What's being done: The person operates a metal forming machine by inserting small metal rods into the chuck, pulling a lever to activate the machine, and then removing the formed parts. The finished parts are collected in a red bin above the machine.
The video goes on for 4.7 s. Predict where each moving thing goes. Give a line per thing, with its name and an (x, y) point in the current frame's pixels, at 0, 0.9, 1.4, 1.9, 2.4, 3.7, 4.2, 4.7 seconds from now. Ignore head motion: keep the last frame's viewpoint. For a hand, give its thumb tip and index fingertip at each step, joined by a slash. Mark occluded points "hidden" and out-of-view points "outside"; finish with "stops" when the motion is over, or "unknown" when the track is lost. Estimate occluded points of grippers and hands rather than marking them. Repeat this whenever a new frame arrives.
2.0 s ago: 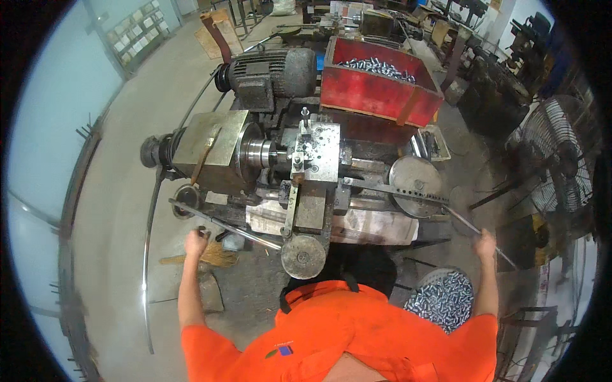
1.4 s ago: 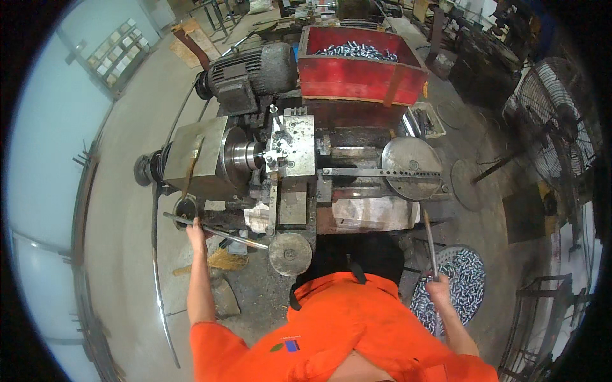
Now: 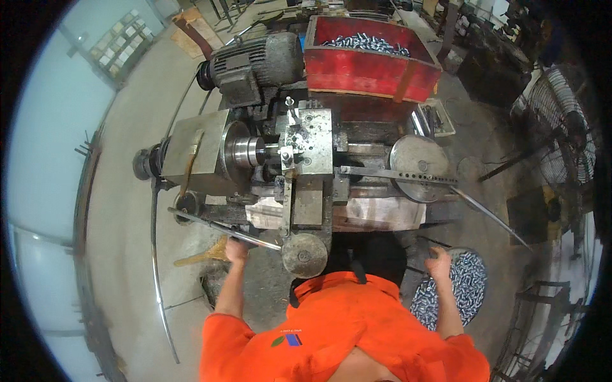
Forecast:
long steel chuck lever: (155, 229) (158, 243) (158, 241) (172, 229) hidden (165, 229) (171, 249) (169, 248)
small metal rod: (273, 151) (276, 146) (270, 146) (303, 104) hidden hidden hidden hidden
small metal rod: hidden hidden hidden hidden hidden (408, 187) (274, 144) (274, 146)
left hand: (241, 235)/(234, 240) (156, 258)/(148, 255) (167, 268)/(163, 275) (185, 274)/(179, 277) (253, 216)/(248, 207) (209, 222)/(205, 214) (190, 291)/(183, 290) (185, 285)/(181, 289)
right hand: (430, 259)/(434, 247) (278, 157)/(279, 152) (274, 158)/(275, 152) (302, 120)/(300, 110) (438, 153)/(434, 130) (416, 197)/(402, 188) (277, 155)/(276, 152) (277, 155)/(280, 148)

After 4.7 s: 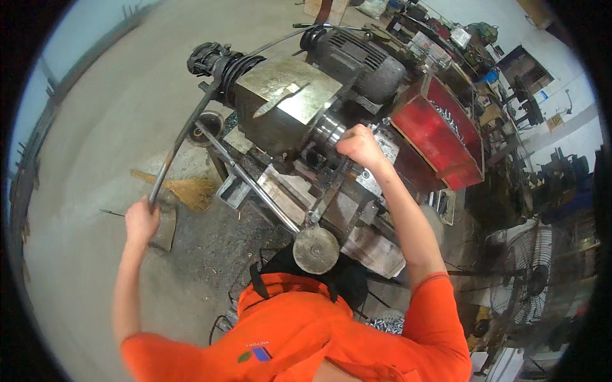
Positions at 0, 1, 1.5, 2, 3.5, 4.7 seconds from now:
steel feed lever on large disc: (452, 303) (455, 307) (414, 307) (395, 302) (451, 299) (451, 299)
long steel chuck lever: (170, 158) (168, 128) (168, 128) (168, 128) (168, 128) (181, 130)
left hand: (153, 206)/(146, 207) (214, 188)/(215, 180) (209, 144)/(207, 151) (215, 146)/(216, 148) (226, 194)/(216, 185) (159, 190)/(149, 192)
right hand: (344, 150)/(348, 147) (434, 269)/(436, 261) (409, 326)/(413, 325) (373, 332)/(372, 327) (410, 282)/(413, 273) (334, 153)/(335, 146)

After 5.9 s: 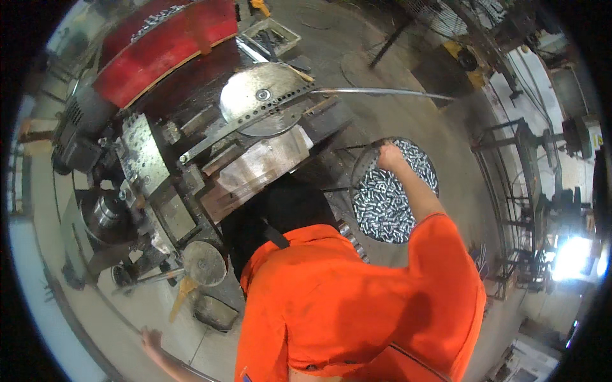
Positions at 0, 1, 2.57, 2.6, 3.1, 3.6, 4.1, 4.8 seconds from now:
steel feed lever on large disc: (387, 92) (387, 92) (387, 92) (387, 92) (387, 92) (387, 92) (387, 90) (335, 165)
long steel chuck lever: (120, 314) (118, 310) (139, 324) (140, 323) (130, 326) (125, 323) stops
left hand: (141, 328)/(143, 327) (159, 337)/(148, 339) (176, 349)/(173, 352) (179, 347)/(177, 352) (153, 363)/(148, 361) (187, 274)/(178, 276) (150, 289)/(149, 289) (133, 281)/(137, 279)
right hand: (382, 159)/(383, 155) (366, 149)/(369, 143) (129, 199)/(128, 193) (128, 201)/(127, 193) (130, 199)/(131, 192) (210, 146)/(191, 138) (392, 96)/(392, 84) (360, 203)/(353, 195)

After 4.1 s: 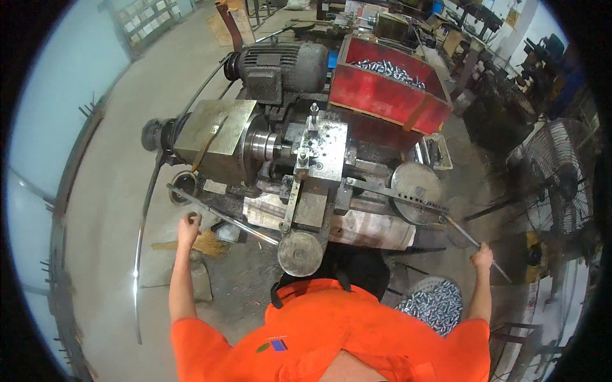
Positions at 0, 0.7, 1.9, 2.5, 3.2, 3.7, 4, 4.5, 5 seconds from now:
steel feed lever on large disc: (477, 245) (420, 268) (475, 252) stops
long steel chuck lever: (146, 205) (146, 205) (146, 205) (146, 205) (148, 199) (164, 201) (165, 195) (170, 199) (170, 199)
small metal rod: (285, 149) (285, 149) (285, 149) (285, 149) (268, 146) (311, 122) hidden hidden hidden
left hand: (200, 215)/(196, 213) (199, 196)/(201, 199) (229, 228)/(219, 230) (222, 238)/(216, 232) (148, 243)/(142, 251) (173, 259)/(167, 263) (166, 229)/(165, 226) (156, 228)/(154, 221) (151, 227)/(151, 224)
right hand: (475, 252)/(481, 244) (408, 306)/(407, 298) (404, 283)/(409, 272) (391, 204)/(391, 186) (275, 166)/(276, 158) (318, 136)/(322, 131) (398, 137)/(397, 108) (427, 304)/(428, 299) (418, 300)/(421, 297)

